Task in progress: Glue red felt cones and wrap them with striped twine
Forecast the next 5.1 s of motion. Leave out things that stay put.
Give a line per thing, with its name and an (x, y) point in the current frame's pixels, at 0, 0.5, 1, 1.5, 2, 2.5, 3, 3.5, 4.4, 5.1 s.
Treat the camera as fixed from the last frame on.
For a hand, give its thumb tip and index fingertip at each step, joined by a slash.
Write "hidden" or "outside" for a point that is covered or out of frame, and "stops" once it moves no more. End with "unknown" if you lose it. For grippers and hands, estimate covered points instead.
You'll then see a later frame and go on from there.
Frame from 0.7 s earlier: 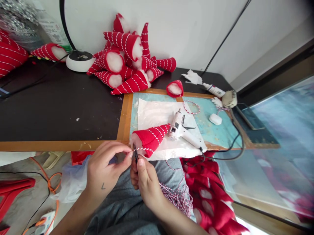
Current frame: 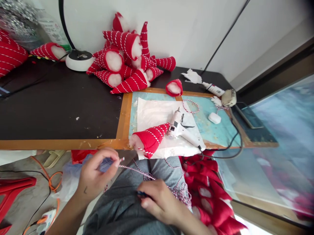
red felt cone wrapped in striped twine: (150, 139) (151, 138) (152, 136) (146, 145) (144, 155) (152, 152) (164, 66) (152, 121) stops
red and blue thread snips: (142, 195) (181, 186) (194, 156) (205, 131) stops
white hot glue gun: (180, 128) (180, 128) (180, 128) (180, 128) (180, 128) (180, 128) (180, 128) (180, 128) (185, 158) (182, 156)
bundle of red and white striped twine: (178, 193) (167, 195) stops
left hand: (118, 159)/(118, 162) (145, 155)/(140, 152) (150, 148)/(146, 150) (143, 153)/(139, 154) (125, 154)/(124, 156) (141, 136)/(142, 132) (165, 84)/(162, 89) (153, 135)/(154, 137) stops
right hand: (142, 206)/(139, 205) (177, 195)/(172, 182) (201, 125)/(207, 119) (132, 146)/(134, 147) (122, 144)/(127, 149) (133, 128)/(137, 129) (169, 79)/(167, 84) (182, 135)/(178, 128) (176, 166)/(178, 170) (177, 164)/(181, 169)

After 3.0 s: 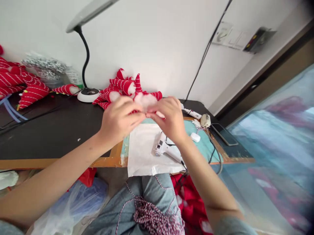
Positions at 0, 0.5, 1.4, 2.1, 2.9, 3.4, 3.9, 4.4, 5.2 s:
red felt cone wrapped in striped twine: (146, 104) (142, 141) stops
white hot glue gun: (165, 147) (165, 147) (164, 171) (163, 170) (163, 169) (175, 144) (169, 142) stops
left hand: (144, 116)/(143, 119) (141, 153)/(143, 154) (139, 155)/(142, 156) stops
right hand: (146, 113)/(147, 116) (165, 152)/(162, 146) (161, 181)/(163, 185) (161, 179)/(165, 184) (161, 178)/(163, 179) (182, 153)/(178, 148) (151, 159)/(154, 156) (148, 157)/(148, 158) (146, 152)/(146, 154)

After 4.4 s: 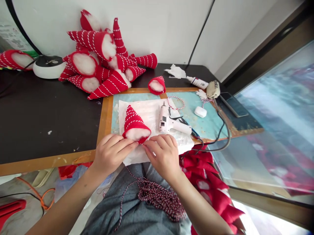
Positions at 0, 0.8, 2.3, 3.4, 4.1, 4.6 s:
red felt cone wrapped in striped twine: (135, 125) (134, 124) (134, 125) (135, 125) (120, 131) (127, 150)
left hand: (133, 144)/(137, 144) (134, 145)/(138, 145) (133, 144)/(137, 146) (137, 142)/(138, 138) (104, 128)/(65, 131) (66, 161)/(53, 158)
right hand: (144, 144)/(144, 144) (141, 138)/(141, 139) (159, 146)/(151, 139) (167, 155)/(169, 162) (151, 161)/(159, 143) (134, 171)/(135, 151)

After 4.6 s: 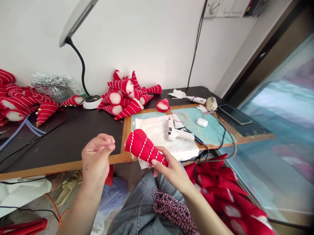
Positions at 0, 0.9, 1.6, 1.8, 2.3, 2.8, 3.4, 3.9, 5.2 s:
red felt cone wrapped in striped twine: (144, 148) (142, 146) (131, 136) (130, 135) (130, 135) (129, 135) (129, 135) (129, 134) (137, 141)
white hot glue gun: (175, 131) (175, 131) (174, 135) (187, 171) (173, 178) (172, 178) (171, 181) (171, 181) (159, 128)
left hand: (118, 144)/(109, 146) (126, 145)/(137, 146) (125, 138)/(132, 138) (125, 139)/(132, 137) (126, 139)/(131, 138) (127, 138)/(131, 135) (127, 138)/(130, 136) (127, 138)/(131, 134) (146, 151)/(128, 145)
right hand: (150, 160)/(150, 151) (183, 142)/(178, 133) (180, 143)/(176, 135) (175, 169)/(170, 163) (161, 179)/(165, 189) (162, 182)/(169, 189) (164, 183)/(170, 190) (166, 183)/(169, 189) (146, 139)/(144, 137)

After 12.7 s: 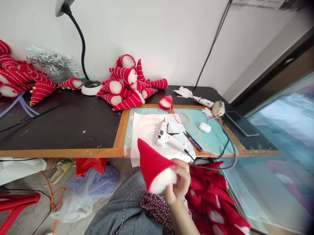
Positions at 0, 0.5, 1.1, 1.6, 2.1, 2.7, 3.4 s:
white hot glue gun: (167, 136) (167, 136) (167, 136) (166, 135) (178, 173) (159, 188) (164, 184)
plain red felt cone with white stuffing: (155, 167) (154, 165) (124, 178) (124, 168) (123, 161) (119, 158) (120, 157)
right hand: (168, 179)/(170, 169) (166, 177)/(169, 166) (139, 183)/(145, 174) (173, 144)/(170, 130) (166, 173)/(164, 161) (151, 194)/(153, 193) (155, 188)/(155, 188)

